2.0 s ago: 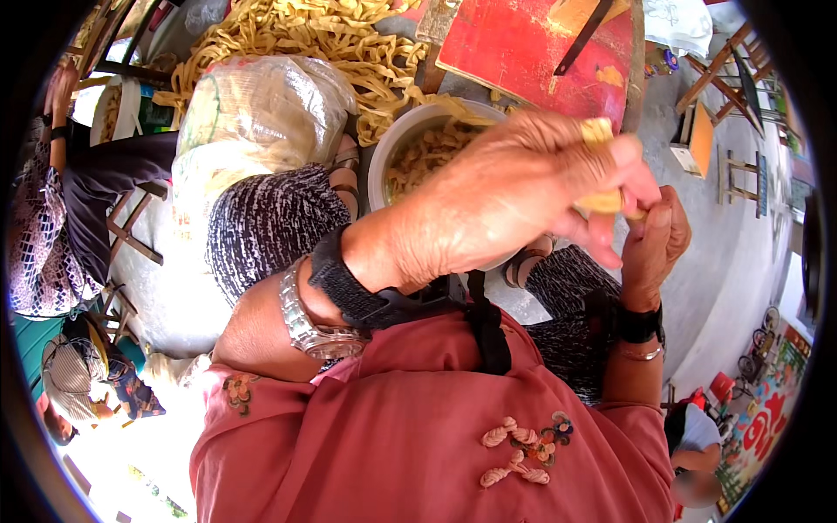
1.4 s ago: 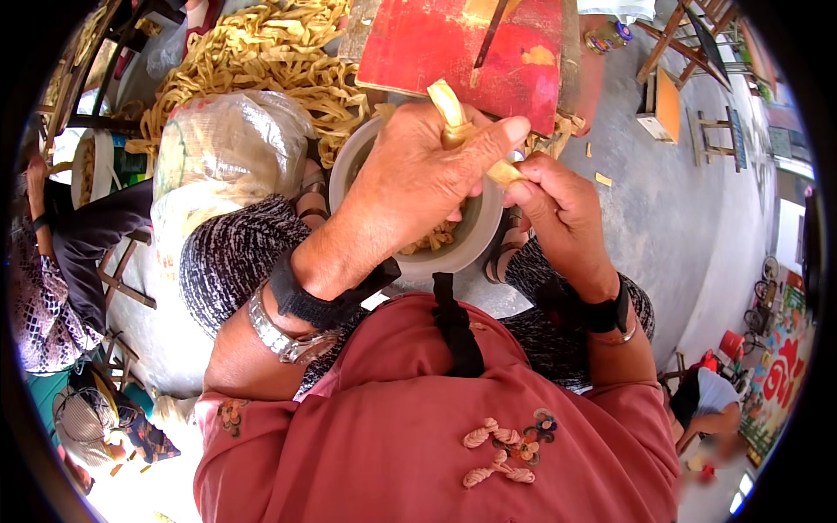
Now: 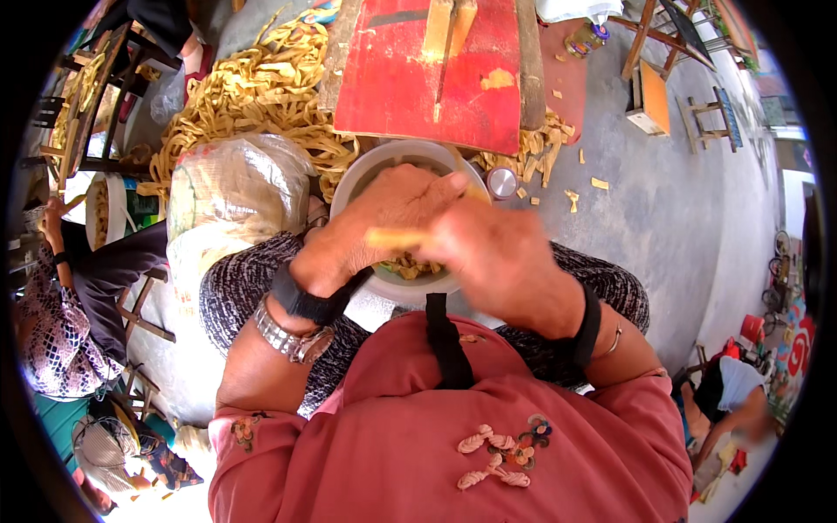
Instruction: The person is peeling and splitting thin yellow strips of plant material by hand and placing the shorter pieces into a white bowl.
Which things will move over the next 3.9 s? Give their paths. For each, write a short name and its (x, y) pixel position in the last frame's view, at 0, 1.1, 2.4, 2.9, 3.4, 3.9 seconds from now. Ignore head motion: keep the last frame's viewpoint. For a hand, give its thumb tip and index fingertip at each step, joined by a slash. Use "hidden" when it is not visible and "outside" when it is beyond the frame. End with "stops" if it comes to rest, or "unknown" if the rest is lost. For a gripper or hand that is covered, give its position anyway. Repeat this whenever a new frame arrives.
yellow strip: (405, 238) (481, 217) (491, 174) (480, 190) (456, 171) (456, 189)
left hand: (465, 187)/(450, 224) (456, 190)/(469, 180) (506, 193)/(514, 152) (465, 118)/(520, 155) (408, 93)/(475, 122) (452, 152)/(450, 159)
right hand: (439, 258)/(437, 251) (484, 179)/(467, 203) (522, 176)/(485, 193) (517, 197)/(524, 156) (517, 198)/(518, 196) (474, 210)/(479, 215)

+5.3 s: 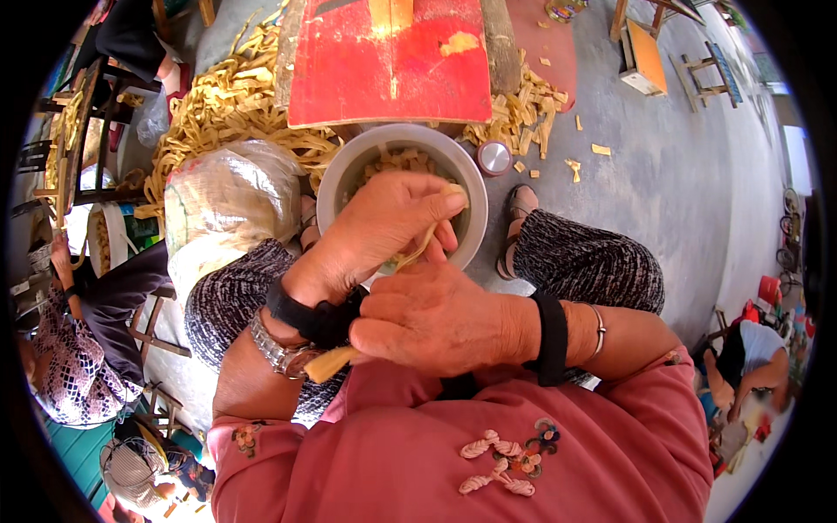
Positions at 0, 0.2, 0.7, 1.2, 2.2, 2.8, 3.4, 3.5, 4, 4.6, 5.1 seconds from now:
yellow strip: (418, 248) (424, 201) (450, 197) (417, 210) (420, 161) (408, 178) (394, 42) (394, 18) (426, 61) (488, 187) (451, 170)
left hand: (461, 198)/(453, 224) (448, 190)/(449, 190) (435, 180)/(440, 163) (417, 168)/(438, 123) (286, 83)/(416, 117) (428, 148)/(432, 154) (350, 5)/(357, 26) outside/(357, 3) (406, 90)/(384, 122) (476, 184)/(470, 212) (456, 195)/(458, 185)
right hand: (375, 351)/(388, 337) (391, 314)/(412, 291) (456, 142)/(442, 186) (451, 197)/(436, 177) (542, 145)/(512, 162) (436, 185)/(438, 208) (473, 43)/(494, 87) (465, 23)/(495, 58) (454, 92)/(477, 104) (378, 320)/(402, 299) (458, 173)/(472, 173)

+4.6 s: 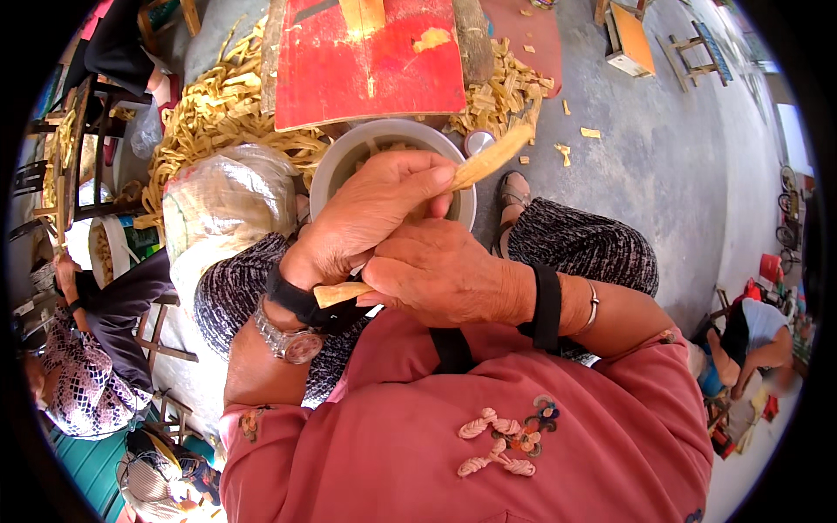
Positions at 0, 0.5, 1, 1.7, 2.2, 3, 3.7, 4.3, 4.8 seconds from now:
yellow strip: (464, 174) (426, 160) (439, 193) (445, 181) (426, 170) (404, 164) (438, 173) (430, 204) (460, 158)
left hand: (453, 171)/(451, 199) (434, 183)/(436, 174) (427, 179)/(424, 158) (464, 184)/(469, 127) (375, 95)/(467, 123) (376, 133)/(394, 140) (379, 202)/(419, 175) (433, 186)/(466, 208) (443, 177)/(476, 152)
right hand: (368, 307)/(388, 286) (430, 162)/(446, 161) (438, 152)/(432, 172) (472, 149)/(434, 167) (512, 133)/(454, 114) (452, 192)/(457, 179) (517, 142)/(515, 123) (476, 176)/(460, 158) (463, 173)/(429, 127)

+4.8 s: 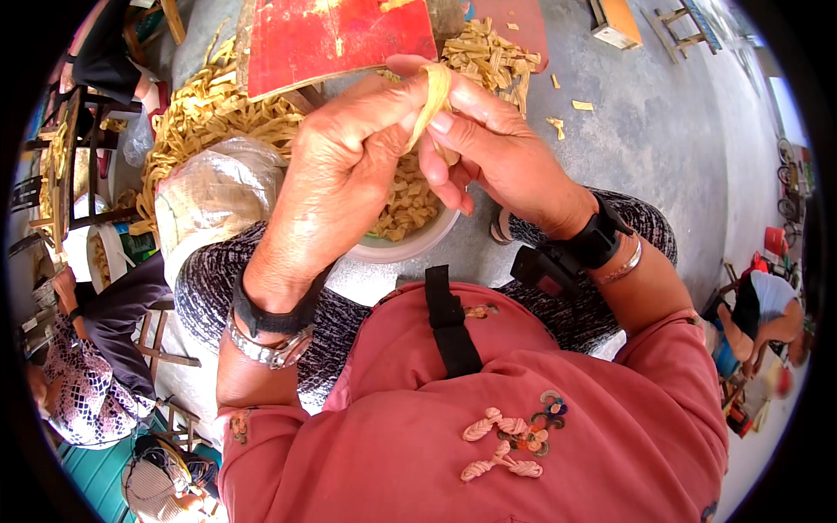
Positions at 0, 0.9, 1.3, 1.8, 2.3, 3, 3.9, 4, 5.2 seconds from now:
yellow strip: (433, 98) (411, 109) (423, 104) (425, 97) (422, 89) (420, 112) (432, 129) (432, 135) (459, 125)
left hand: (415, 116)/(449, 87) (405, 90)/(412, 92) (420, 100)/(422, 109) (433, 113)/(425, 99) (430, 111)/(429, 89) (417, 116)/(426, 108) (435, 110)/(426, 103) (439, 116)/(432, 113) (429, 144)/(460, 103)
right hand: (438, 113)/(401, 75) (440, 131)/(444, 122) (439, 125)/(442, 104) (446, 118)/(441, 102) (453, 130)/(437, 99) (442, 135)/(434, 101) (460, 125)/(433, 105) (461, 124)/(441, 120) (477, 85)/(464, 121)

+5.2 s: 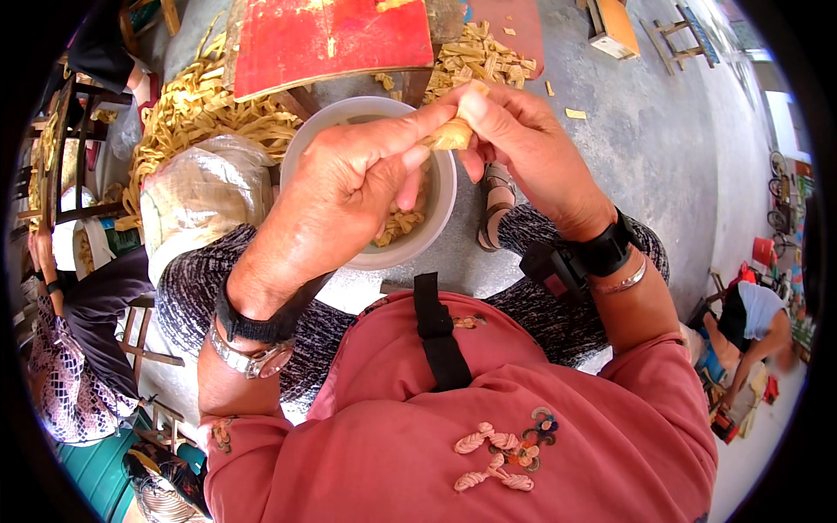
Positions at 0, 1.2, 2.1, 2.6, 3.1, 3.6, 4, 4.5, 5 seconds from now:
yellow strip: (449, 133) (420, 109) (348, 13) outside (285, 104) hidden hidden hidden hidden
long yellow strip: hidden hidden hidden hidden hidden hidden hidden (289, 162) (206, 136)
left hand: (416, 153)/(450, 110) (411, 96)/(395, 33) outside outside outside/(283, 27) (234, 135)/(243, 147) (292, 177)/(296, 169) (284, 162)/(281, 153) (187, 150)/(190, 138)
right hand: (470, 92)/(454, 129) (424, 82)/(416, 102) outside outside (378, 8)/(406, 44) (391, 38)/(419, 60) (412, 34)/(432, 57) (415, 31)/(431, 55) (407, 49)/(425, 64)

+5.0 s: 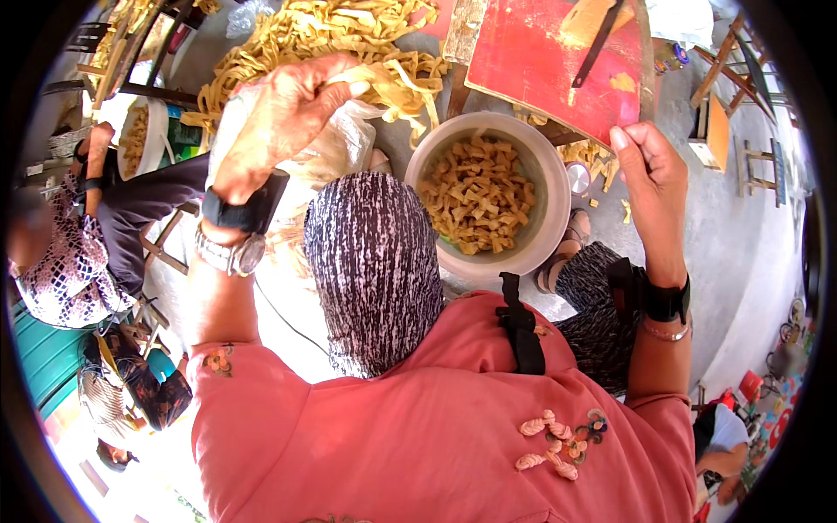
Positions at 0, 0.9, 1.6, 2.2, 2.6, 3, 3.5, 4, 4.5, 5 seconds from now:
long yellow strip: (386, 85) (571, 173) (509, 153) (572, 256) (566, 237) (598, 205) (616, 197) (597, 188) (509, 175) (610, 146)
right hand: (617, 132)/(619, 150) (513, 256)/(528, 165) (613, 291)/(612, 284) (587, 241)/(556, 254) (595, 239)/(563, 233) (646, 248)/(621, 212) (675, 240)/(650, 198) (651, 206)/(639, 208) (568, 238)/(567, 244) (587, 236)/(573, 241)

